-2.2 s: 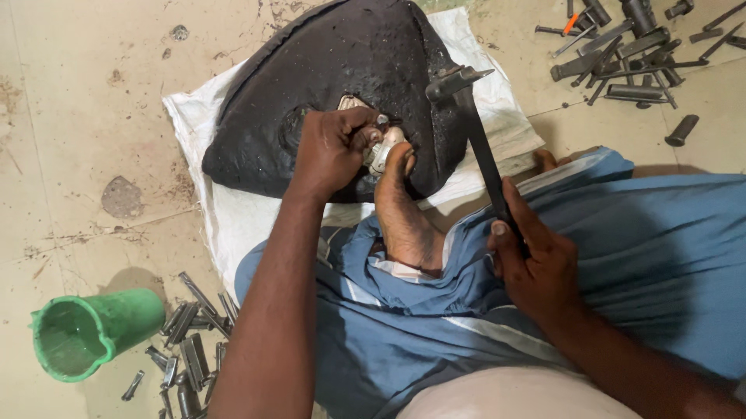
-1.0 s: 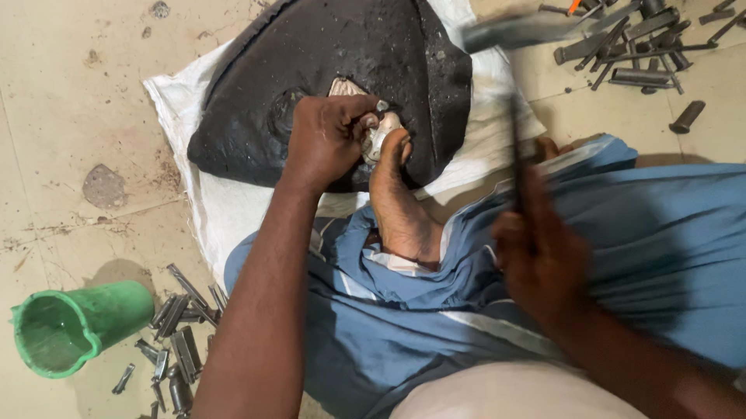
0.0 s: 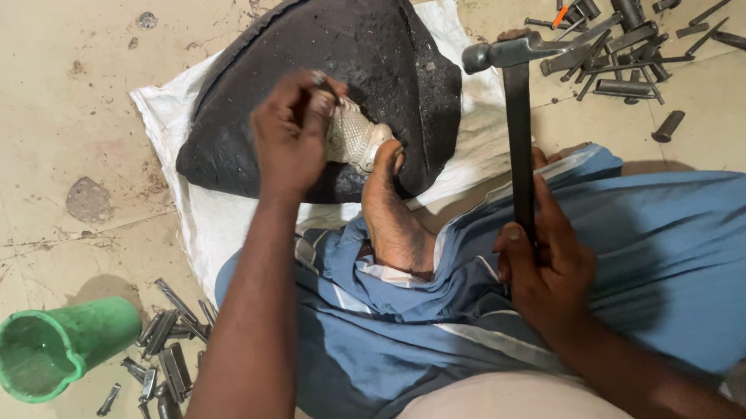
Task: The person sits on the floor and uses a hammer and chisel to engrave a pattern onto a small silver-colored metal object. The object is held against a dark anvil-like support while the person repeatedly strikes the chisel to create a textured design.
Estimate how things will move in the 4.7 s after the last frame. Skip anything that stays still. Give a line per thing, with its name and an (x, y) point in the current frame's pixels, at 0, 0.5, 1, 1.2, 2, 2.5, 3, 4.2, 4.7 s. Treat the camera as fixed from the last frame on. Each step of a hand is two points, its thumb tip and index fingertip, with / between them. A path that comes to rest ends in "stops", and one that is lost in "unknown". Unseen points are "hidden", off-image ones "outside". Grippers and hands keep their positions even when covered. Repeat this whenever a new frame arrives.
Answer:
black-handled hammer: (520, 134) (515, 139) (501, 134) (494, 135) (490, 141) (496, 134) (466, 125) (459, 137) (495, 130)
small steel chisel: (323, 85) (296, 72) (286, 123) (333, 113) (353, 110) (362, 112) (359, 112) (351, 112) (292, 122)
embossed silver metal piece: (354, 136) (360, 136) (362, 150) (371, 141) (373, 141) (373, 141) (373, 141) (373, 141) (362, 136)
left hand: (322, 89)/(331, 83) (306, 81)/(304, 74) (303, 129)/(310, 119) (329, 115)/(333, 109) (363, 121)/(356, 105) (370, 125)/(359, 126) (365, 129)/(357, 115) (357, 121)/(347, 113) (306, 128)/(302, 126)
right hand: (512, 227)/(533, 178) (506, 211)/(524, 165) (501, 213)/(514, 164) (498, 211)/(512, 162) (505, 222)/(511, 173) (523, 213)/(529, 153) (513, 194)/(501, 138) (500, 192)/(494, 144) (519, 193)/(521, 156)

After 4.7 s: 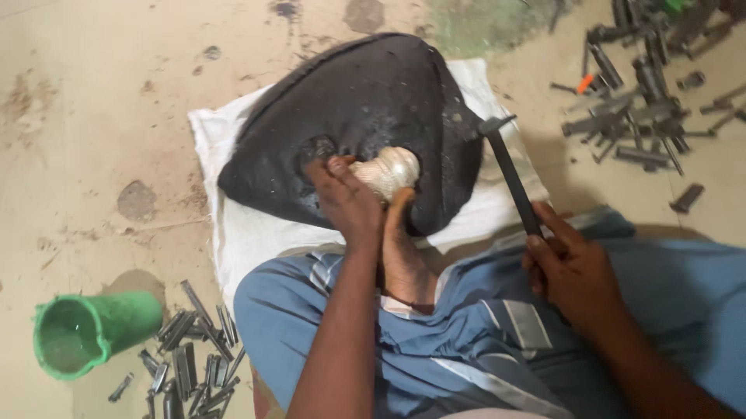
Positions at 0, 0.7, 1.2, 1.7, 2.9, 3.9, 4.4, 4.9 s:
black-handled hammer: (513, 182) (515, 179) (514, 183) (520, 182) (463, 185) (504, 163) (522, 143) (473, 171)
small steel chisel: (324, 155) (425, 88) (379, 101) (396, 154) (391, 151) (393, 147) stops
embossed silver metal piece: (386, 173) (403, 176) stops
left hand: (335, 162)/(332, 158) (423, 98)/(415, 87) (375, 119)/(365, 81) (394, 160)/(403, 140) (389, 155)/(390, 120) (387, 150)/(386, 109) (387, 149)/(393, 112) (393, 145)/(393, 108)
right hand: (530, 245)/(536, 209) (535, 240)/(537, 206) (530, 245)/(535, 206) (532, 243)/(539, 205) (515, 256)/(503, 199) (543, 244)/(542, 189) (565, 237)/(567, 182) (511, 235)/(507, 177)

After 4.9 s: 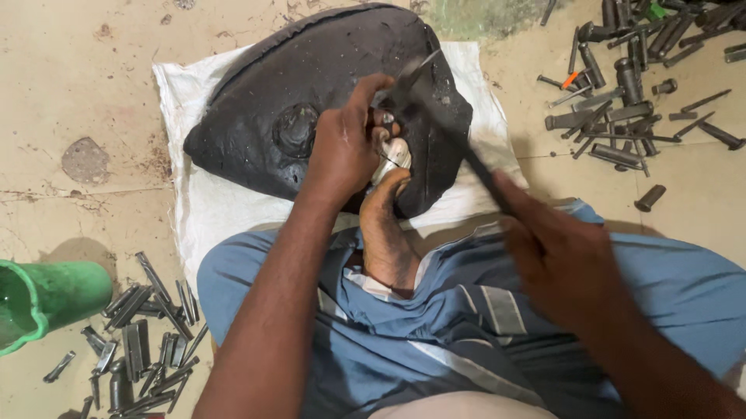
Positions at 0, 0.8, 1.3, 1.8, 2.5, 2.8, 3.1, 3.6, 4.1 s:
black-handled hammer: (464, 151) (546, 116) (446, 146) (541, 161) (522, 178) (526, 170) (518, 167) (487, 163) (488, 152)
small steel chisel: (386, 121) (384, 120) (382, 119) (355, 79) (333, 115) (365, 143) (373, 145) stops
embossed silver metal piece: (390, 156) (390, 156) (390, 156) (390, 156) (367, 157) (377, 163) stops
left hand: (381, 121)/(385, 80) (378, 121)/(385, 77) (376, 118)/(386, 74) (352, 94)/(355, 37) (333, 123)/(334, 88) (361, 148)/(373, 122) (373, 147)/(385, 127) (362, 146)/(370, 115) (364, 143)/(367, 111)
right hand: (496, 218)/(498, 159) (571, 216)/(580, 165) (477, 211)/(464, 145) (553, 251)/(566, 204) (545, 262)/(552, 213) (548, 255)/(556, 202) (547, 259)/(552, 205) (528, 252)/(529, 196) (531, 238)/(530, 179)

